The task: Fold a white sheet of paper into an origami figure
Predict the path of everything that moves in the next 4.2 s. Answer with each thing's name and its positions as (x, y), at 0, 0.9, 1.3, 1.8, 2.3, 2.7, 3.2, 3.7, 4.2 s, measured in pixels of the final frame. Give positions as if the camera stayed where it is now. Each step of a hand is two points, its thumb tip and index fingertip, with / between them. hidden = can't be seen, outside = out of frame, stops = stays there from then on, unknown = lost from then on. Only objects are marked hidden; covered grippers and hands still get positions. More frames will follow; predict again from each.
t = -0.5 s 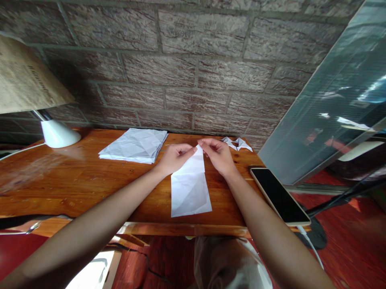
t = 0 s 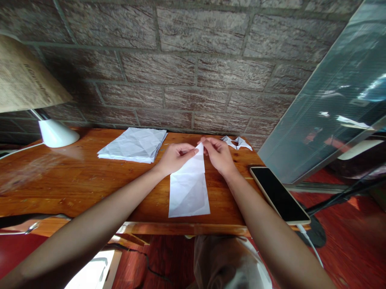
white folded sheet of paper: (189, 185) (187, 188) (191, 189) (198, 177) (197, 165) (197, 154) (192, 157) (194, 154) (192, 151)
left hand: (200, 151)/(200, 154) (200, 151)/(196, 159) (199, 152)/(197, 159) (203, 157)/(185, 162) (195, 147)/(186, 156) (193, 145)/(194, 147) (191, 144)/(191, 147) (192, 144)/(193, 145) (186, 137)/(188, 142)
right hand: (201, 138)/(198, 146) (197, 140)/(197, 146) (197, 142)/(198, 149) (208, 133)/(206, 138) (195, 147)/(195, 150) (204, 137)/(201, 142) (197, 148)/(196, 143) (200, 141)/(197, 145) (196, 146)/(197, 139)

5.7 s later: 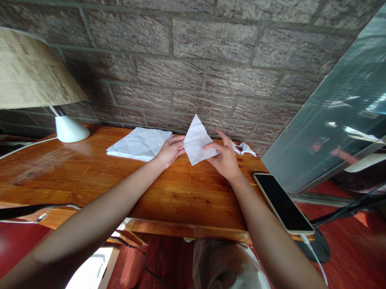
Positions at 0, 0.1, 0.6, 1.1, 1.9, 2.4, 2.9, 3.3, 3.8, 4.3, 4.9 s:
white folded sheet of paper: (198, 140) (198, 140) (196, 143) (205, 138) (204, 141) (201, 144) (200, 146) (200, 148) (200, 148) (200, 146) (197, 144)
left hand: (187, 143)/(188, 138) (187, 143)/(189, 137) (189, 144)/(188, 135) (188, 138)/(189, 133) (193, 139)/(193, 137) (193, 140)/(189, 138) (194, 140)/(189, 139) (193, 136)/(191, 140) (191, 134)/(190, 139) (192, 139)/(189, 136) (188, 135)/(187, 130)
right hand: (202, 154)/(203, 148) (202, 155)/(203, 151) (197, 162)/(193, 154) (205, 144)/(204, 150) (195, 154)/(195, 152) (204, 143)/(204, 141) (200, 148)/(201, 144) (198, 151)/(201, 150) (197, 153)/(200, 151) (197, 153)/(198, 150) (201, 145)/(199, 149)

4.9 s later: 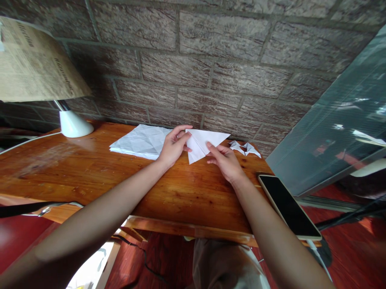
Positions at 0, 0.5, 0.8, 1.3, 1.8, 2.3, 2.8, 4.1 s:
right hand: (206, 144)/(203, 148) (201, 148)/(204, 151) (201, 148)/(201, 148) (201, 150)/(204, 148) (202, 150)/(206, 150) (202, 150)/(204, 149) (202, 150)/(204, 149) (213, 141)/(229, 131)

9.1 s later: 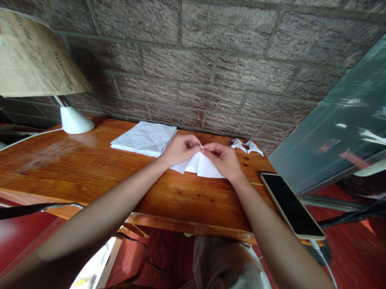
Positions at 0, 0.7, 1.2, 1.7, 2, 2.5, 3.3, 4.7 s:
left hand: (199, 147)/(200, 148) (205, 144)/(204, 147) stops
right hand: (200, 149)/(201, 150) (203, 148)/(202, 148) (203, 148)/(202, 148) (203, 148)/(202, 148) (203, 148)/(202, 148) (202, 148)/(202, 148) (203, 149)/(202, 148) (197, 158)/(199, 154)

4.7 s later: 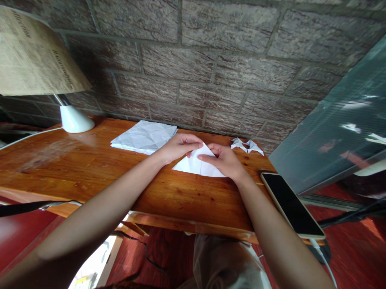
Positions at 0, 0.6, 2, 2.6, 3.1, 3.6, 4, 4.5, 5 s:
white folded sheet of paper: (201, 162) (201, 162) (200, 163) (202, 162) (203, 162) (208, 157) (208, 157) (209, 156) (213, 153)
left hand: (205, 146)/(204, 146) (205, 146)/(203, 147) (207, 148)/(201, 152) (205, 152)/(202, 152) (206, 152)/(201, 155) (205, 158)/(203, 153) (206, 158)/(201, 155) (207, 148)/(199, 155) (204, 152)/(199, 153)
right hand: (198, 157)/(200, 153) (197, 158)/(199, 154) (199, 159)/(200, 149) (200, 156)/(202, 149) (201, 156)/(204, 149) (205, 151)/(207, 145) (205, 151)/(207, 145) (206, 149)/(209, 143) (212, 145)/(215, 141)

